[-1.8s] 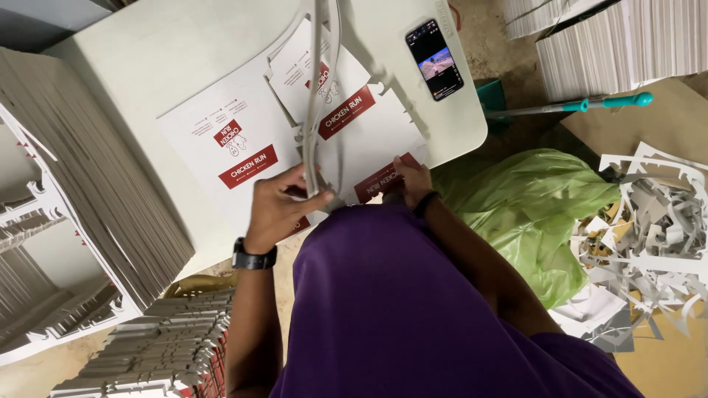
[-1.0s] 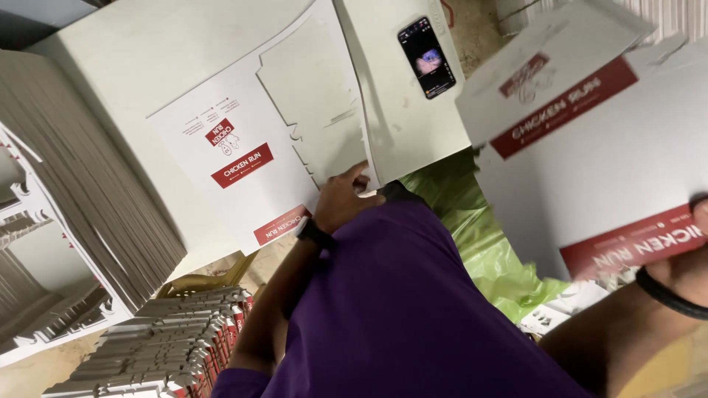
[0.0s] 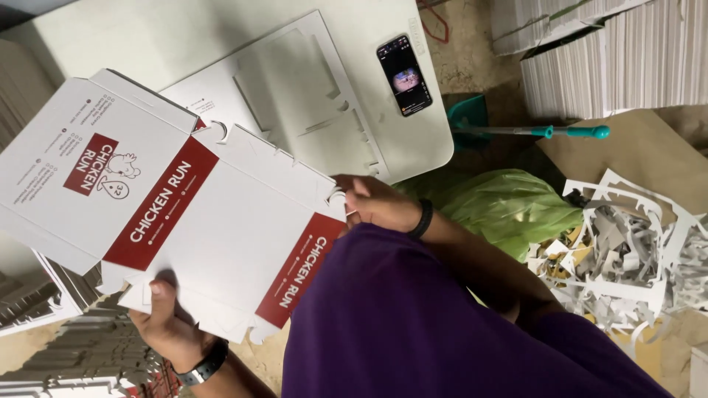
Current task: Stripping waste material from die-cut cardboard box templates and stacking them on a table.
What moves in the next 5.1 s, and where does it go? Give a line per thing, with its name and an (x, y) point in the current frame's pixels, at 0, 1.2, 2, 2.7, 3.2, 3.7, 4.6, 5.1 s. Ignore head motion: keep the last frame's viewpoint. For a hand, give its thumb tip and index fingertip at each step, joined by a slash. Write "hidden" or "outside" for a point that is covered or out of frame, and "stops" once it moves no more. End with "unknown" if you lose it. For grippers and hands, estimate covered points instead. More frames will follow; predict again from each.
white and red Chicken Run box blank: (183, 210) (228, 210) (227, 227) outside (120, 370) hidden hidden hidden
white die-cut cardboard waste frame: (265, 122) (265, 122) (265, 122) (265, 122) (265, 122) (265, 122) (226, 114) (201, 83)
left hand: (160, 283)/(159, 276) (228, 290)/(217, 309) (229, 314)/(180, 306) outside outside unknown
right hand: (341, 197)/(317, 192) (339, 208)/(315, 179) (320, 218)/(304, 199) (239, 191)/(230, 185) (206, 264)/(208, 255) (301, 218)/(304, 214) (223, 113)/(245, 104) (215, 111)/(232, 117)

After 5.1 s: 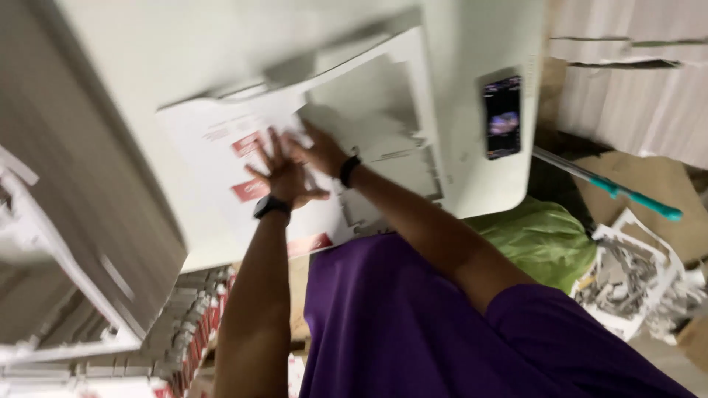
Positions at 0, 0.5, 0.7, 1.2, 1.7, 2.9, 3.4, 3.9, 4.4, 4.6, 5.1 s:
white and red Chicken Run box blank: (257, 182) (264, 178) (266, 173) (275, 176) (273, 182) (261, 181) (254, 179) (260, 181) (266, 174) (263, 182) (258, 195)
white die-cut cardboard waste frame: (321, 160) (317, 151) (315, 149) (324, 157) (327, 155) (323, 162) (321, 165) (327, 160) (301, 166) (321, 160) (329, 161)
left hand: (327, 195)/(293, 144) (331, 195)/(292, 136) (326, 193)/(298, 146) (235, 157)/(190, 165) (212, 143)/(197, 138) (225, 175)/(211, 195) (169, 155)/(209, 169) (189, 171)/(203, 196) (218, 244)/(237, 264) (216, 231)/(220, 227) (104, 306)/(74, 310)
right hand: (284, 135)/(294, 133) (290, 122)/(299, 163) (302, 140)/(309, 177) (290, 144)/(287, 148) (296, 128)/(304, 118) (236, 158)/(244, 173) (228, 201)/(247, 211) (230, 197)/(248, 204) (237, 194)/(271, 187) (246, 196)/(256, 199) (237, 206)/(253, 208)

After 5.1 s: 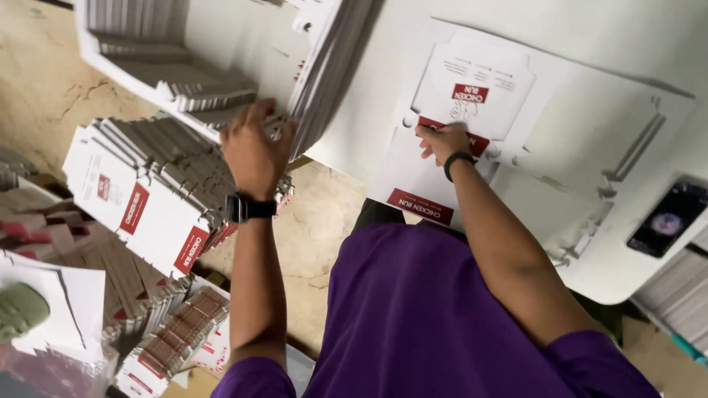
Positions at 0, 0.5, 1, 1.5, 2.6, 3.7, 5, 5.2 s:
white and red Chicken Run box blank: (451, 133) (453, 134) (452, 135) (451, 132) (453, 131) (462, 136) (467, 140) (470, 141)
left hand: (294, 121)/(274, 105) (297, 116)/(285, 108) (311, 109)/(300, 102) outside/(302, 10) (384, 182)/(374, 167) (398, 160)/(386, 157) (415, 201)/(406, 205) (419, 200)/(412, 205)
right hand: (418, 131)/(421, 144) (414, 130)/(420, 144) (416, 130)/(423, 143) (412, 128)/(419, 140) (423, 132)/(424, 145) (404, 171)/(415, 186) (414, 184)/(419, 194) (421, 193)/(426, 203)

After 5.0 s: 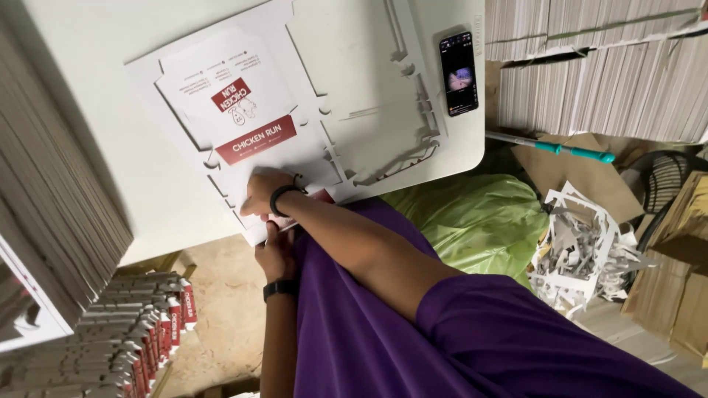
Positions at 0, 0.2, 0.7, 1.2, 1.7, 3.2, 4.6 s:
left hand: (268, 218)/(270, 224) (271, 214)/(274, 220) (273, 218)/(277, 229) (281, 215)/(287, 222) (294, 222)/(298, 227) (255, 222)/(264, 238) (212, 244)/(227, 226)
right hand: (243, 213)/(258, 215) (256, 214)/(271, 216) (269, 231)/(288, 229) (292, 223)/(306, 222) (288, 222)/(302, 219) (265, 219)/(279, 210) (279, 227)/(303, 197)

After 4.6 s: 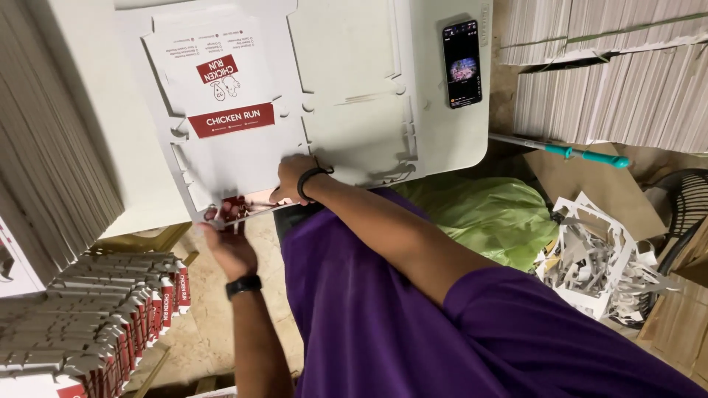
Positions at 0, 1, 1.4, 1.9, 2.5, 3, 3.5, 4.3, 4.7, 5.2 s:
left hand: (194, 220)/(211, 204) (209, 218)/(207, 219) (259, 187)/(243, 151) (282, 197)/(285, 138) (285, 200)/(285, 141) (297, 200)/(286, 139) (294, 196)/(286, 140) (293, 196)/(291, 141) (271, 185)/(271, 140) (192, 146)/(181, 111)
right hand: (266, 211)/(293, 184) (275, 192)/(294, 191) (307, 192)/(306, 208) (302, 190)/(290, 209) (294, 198)/(278, 213) (313, 191)/(296, 206) (311, 191)/(300, 210) (298, 196)/(303, 186) (297, 194)/(302, 192) (296, 193)/(293, 207)

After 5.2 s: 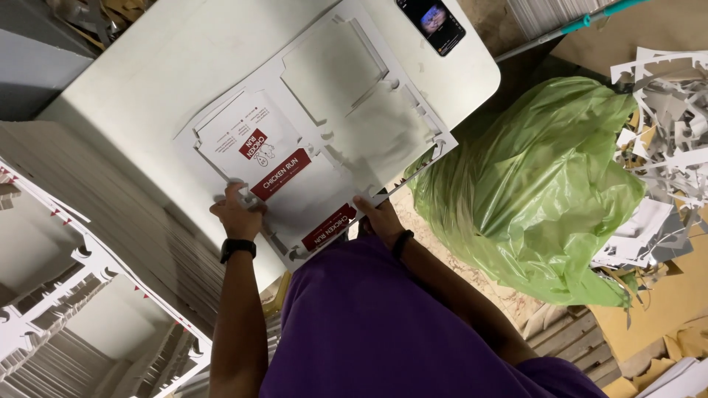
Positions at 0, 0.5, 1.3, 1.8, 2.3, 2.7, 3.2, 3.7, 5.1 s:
white die-cut cardboard waste frame: (319, 142) (318, 143) (319, 141) (318, 136) (346, 133) (342, 152) (334, 165) (338, 181) (330, 186)
left hand: (262, 207)/(242, 186) (252, 208)/(240, 192) (243, 214)/(237, 189) (254, 216)/(245, 180) (303, 261)/(298, 215) (313, 274)/(297, 222) (305, 342)/(288, 284) (312, 352)/(299, 294) (305, 343)/(292, 278)
right hand: (353, 197)/(357, 211) (352, 197)/(358, 213) (372, 207)/(381, 214) (400, 103)/(380, 80) (405, 102)/(395, 87) (417, 91)/(399, 74) (406, 80)/(392, 62) (409, 93)/(399, 73) (406, 97)/(378, 77)

